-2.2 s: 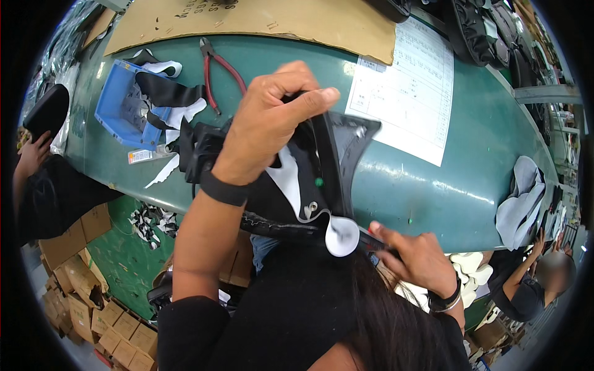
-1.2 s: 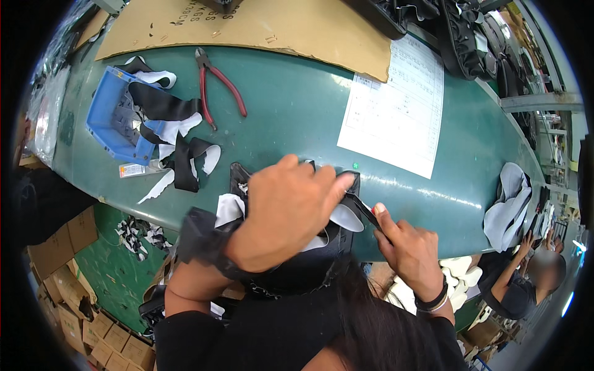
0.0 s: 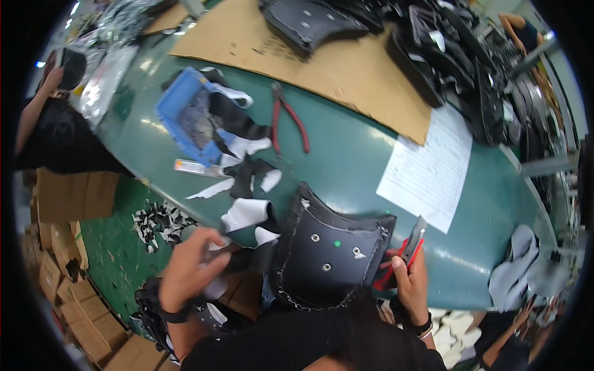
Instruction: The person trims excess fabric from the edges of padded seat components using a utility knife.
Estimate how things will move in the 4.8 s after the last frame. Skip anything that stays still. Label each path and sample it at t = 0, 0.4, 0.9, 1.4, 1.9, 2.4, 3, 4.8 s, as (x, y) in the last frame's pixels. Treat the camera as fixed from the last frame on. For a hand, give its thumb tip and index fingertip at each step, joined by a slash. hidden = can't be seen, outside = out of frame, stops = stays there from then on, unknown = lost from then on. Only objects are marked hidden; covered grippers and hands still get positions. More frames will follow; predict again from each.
red utility knife: (407, 252) (419, 192) (257, 245) (244, 224) (196, 218) (239, 244) (226, 202) (244, 198)
red-handled pliers: (286, 115) (286, 115) (286, 115) (289, 110) (313, 245) (280, 233) (247, 151) hidden
black padded seat with stapled edge: (329, 252) (319, 129) (222, 12) stops
long black and white fabric strip: (243, 243) (268, 232) hidden hidden hidden hidden hidden hidden
wide black and white fabric scrap: (237, 121) (237, 121) (237, 121) (237, 121) (234, 277) hidden hidden hidden
curled black and white fabric scrap: (249, 176) (249, 176) (249, 176) (249, 176) (237, 207) hidden hidden hidden
left hand: (217, 255)/(209, 243) (260, 154)/(283, 153) (285, 276)/(272, 235) (259, 246)/(257, 225) (213, 235)/(218, 219) (243, 262)/(253, 244) (237, 219)/(242, 210) (194, 329)/(194, 326)
right hand: (393, 260)/(399, 251) (409, 197)/(408, 187) (265, 234)/(251, 216) (288, 135)/(306, 120) (336, 256)/(339, 244) (285, 252)/(291, 233) (257, 180)/(273, 178) (145, 322)/(151, 311)

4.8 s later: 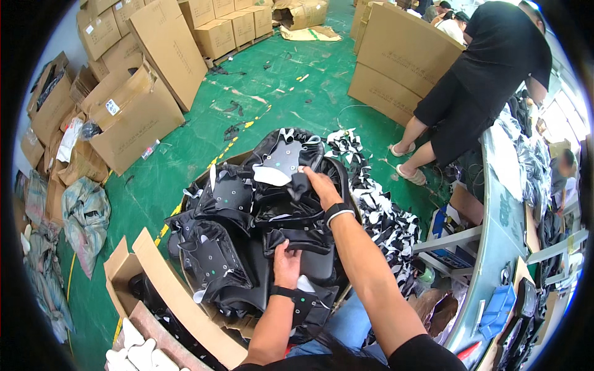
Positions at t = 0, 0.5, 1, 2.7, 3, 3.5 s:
black padded seat with loose fabric: (286, 165) (467, 317) (499, 370) hidden hidden hidden
black padded seat with loose fabric: (302, 260) (302, 260) (302, 260) (362, 275) (522, 347) hidden
left hand: (284, 242)/(285, 240) (355, 326)/(366, 316) outside (326, 322)/(338, 314) (501, 350)/(505, 346) (335, 297)/(331, 293)
right hand: (302, 168)/(305, 176) (460, 364)/(456, 349) unknown

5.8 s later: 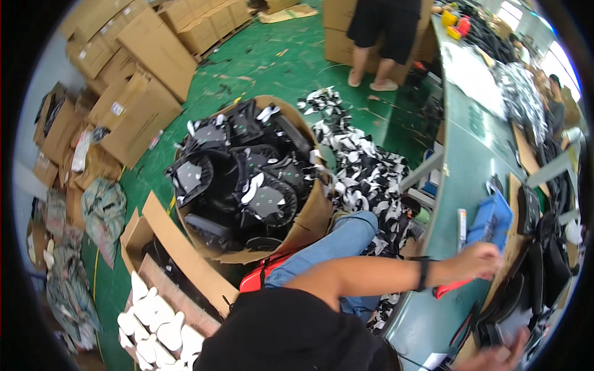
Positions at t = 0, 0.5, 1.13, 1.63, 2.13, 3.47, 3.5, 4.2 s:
black padded seat with loose fabric: (210, 136) (210, 136) (218, 152) (255, 177) (214, 135) hidden hidden hidden
black padded seat with loose fabric: (269, 199) (269, 199) (290, 164) (300, 198) (311, 120) hidden hidden hidden
black padded seat with loose fabric: hidden hidden hidden hidden hidden (273, 177) (273, 177) (266, 133)
smooth black padded seat: hidden hidden hidden hidden hidden (244, 194) (244, 194) (233, 207)
left hand: (501, 262)/(500, 265) (234, 182)/(229, 191) (228, 173)/(229, 172) (265, 198)/(262, 195) (238, 188)/(241, 174) (278, 200)/(276, 201) (255, 203)/(253, 204) (244, 224)/(235, 223)
right hand: (497, 356)/(521, 338) (280, 209)/(290, 189) (291, 151)/(304, 147) (297, 175)/(300, 164) (305, 202)/(333, 171) (326, 201)/(327, 170) (304, 191)/(296, 160) (277, 138)/(281, 134)

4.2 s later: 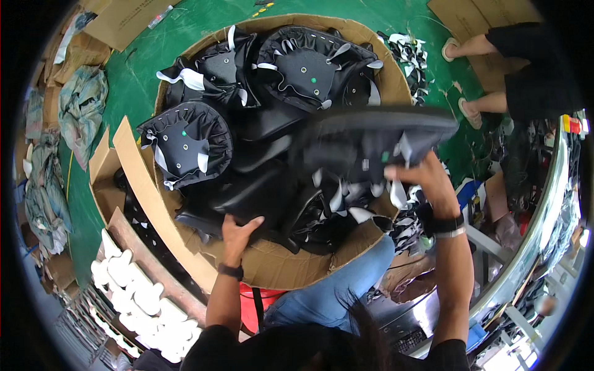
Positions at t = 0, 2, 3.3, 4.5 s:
black padded seat with loose fabric: (371, 144) outside hidden hidden
smooth black padded seat: (251, 199) outside hidden hidden
smooth black padded seat: hidden hidden (290, 209) outside
black padded seat with loose fabric: hidden hidden (366, 167) outside
left hand: (260, 219)/(246, 205) outside (283, 221)/(278, 214) outside
right hand: (386, 170)/(386, 142) outside (359, 196)/(352, 187) outside

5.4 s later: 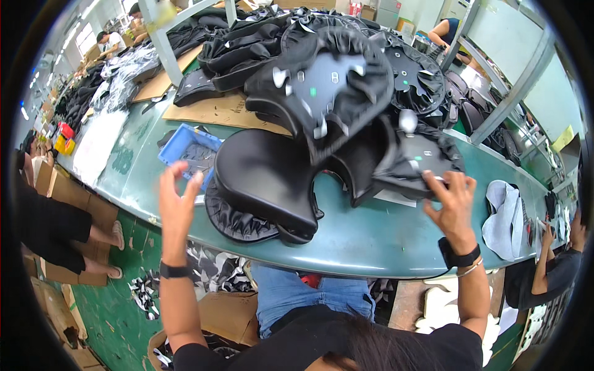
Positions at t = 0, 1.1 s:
smooth black padded seat: (267, 181) (372, 50)
black padded seat with loose fabric: (418, 162) (449, 165)
left hand: (199, 176)/(186, 168) (377, 75)/(357, 34)
right hand: (432, 201)/(429, 175) (486, 143)/(484, 139)

